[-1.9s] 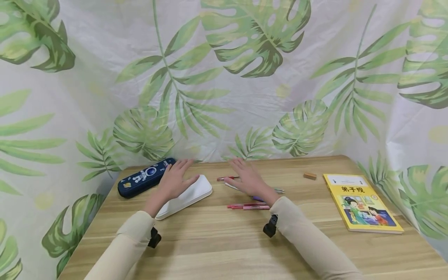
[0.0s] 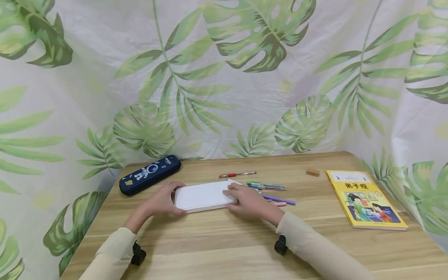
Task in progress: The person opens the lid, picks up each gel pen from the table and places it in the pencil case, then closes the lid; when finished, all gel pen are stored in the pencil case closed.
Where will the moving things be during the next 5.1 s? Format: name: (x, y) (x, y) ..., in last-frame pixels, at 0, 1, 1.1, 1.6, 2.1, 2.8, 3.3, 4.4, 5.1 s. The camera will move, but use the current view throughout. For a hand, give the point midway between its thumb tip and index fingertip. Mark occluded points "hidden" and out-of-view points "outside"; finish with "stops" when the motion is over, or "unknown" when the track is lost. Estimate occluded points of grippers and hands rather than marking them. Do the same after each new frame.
right hand: (217, 197) (210, 202) (208, 202) (203, 202) (204, 202) (204, 203) (198, 198) (197, 199) (196, 202)

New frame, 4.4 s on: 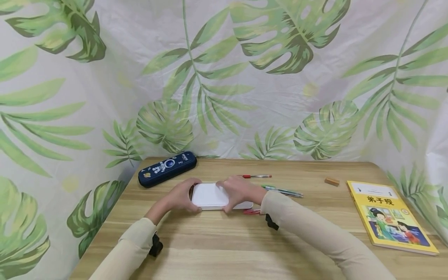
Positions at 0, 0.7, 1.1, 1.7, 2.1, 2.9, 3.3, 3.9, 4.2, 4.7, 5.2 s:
white plastic pencil case: (221, 196) (222, 196) (221, 197) (222, 196) (222, 195) (225, 190) stops
right hand: (211, 197) (210, 201) (210, 194) (215, 186) (220, 181) (234, 170) (234, 171) (234, 162) (233, 162) (234, 165) (249, 167)

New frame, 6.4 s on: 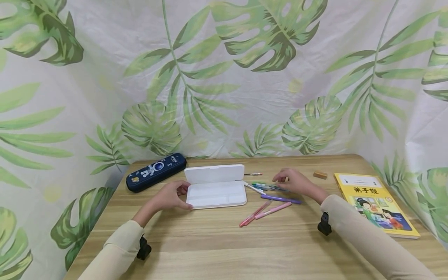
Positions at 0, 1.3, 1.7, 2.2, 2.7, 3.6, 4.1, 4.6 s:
green gel pen: (270, 185) (270, 184) (270, 183) (271, 183) (270, 177) (252, 172) (235, 179) (211, 183)
right hand: (266, 183) (262, 182) (263, 183) (264, 182) (264, 177) (249, 172) (232, 179) (210, 183)

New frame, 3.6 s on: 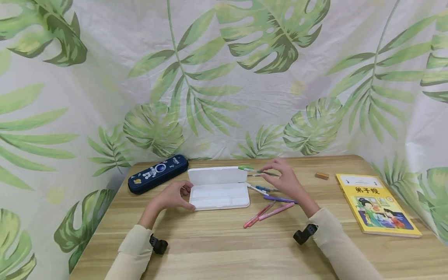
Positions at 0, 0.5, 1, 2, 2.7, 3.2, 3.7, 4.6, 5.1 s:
green gel pen: (258, 172) (242, 179) (218, 184) (215, 187) (215, 186) (216, 189) stops
right hand: (252, 173) (236, 180) (214, 184) (208, 187) (209, 186) (211, 188) (207, 187) (246, 176) (267, 181)

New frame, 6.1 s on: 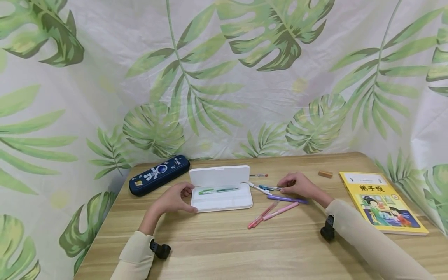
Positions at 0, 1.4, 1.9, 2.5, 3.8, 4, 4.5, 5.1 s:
blue gel pen: (278, 188) (274, 186) (255, 189) (236, 192) (225, 194) stops
right hand: (270, 187) (267, 186) (249, 188) (230, 191) (218, 191) stops

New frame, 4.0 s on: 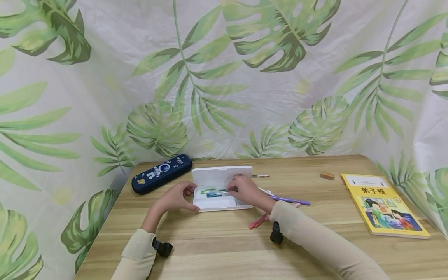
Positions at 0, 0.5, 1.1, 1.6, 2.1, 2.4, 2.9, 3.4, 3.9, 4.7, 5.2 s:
red gel pen: (254, 176) (254, 176) (254, 176) (254, 176) (254, 176) (254, 176) (254, 176) (254, 176) (257, 178) (268, 182) (268, 183)
right hand: (220, 191) (218, 191) (217, 190) (231, 186) (252, 174) (251, 171) (246, 176) (250, 176) (257, 177) (274, 182) (274, 184)

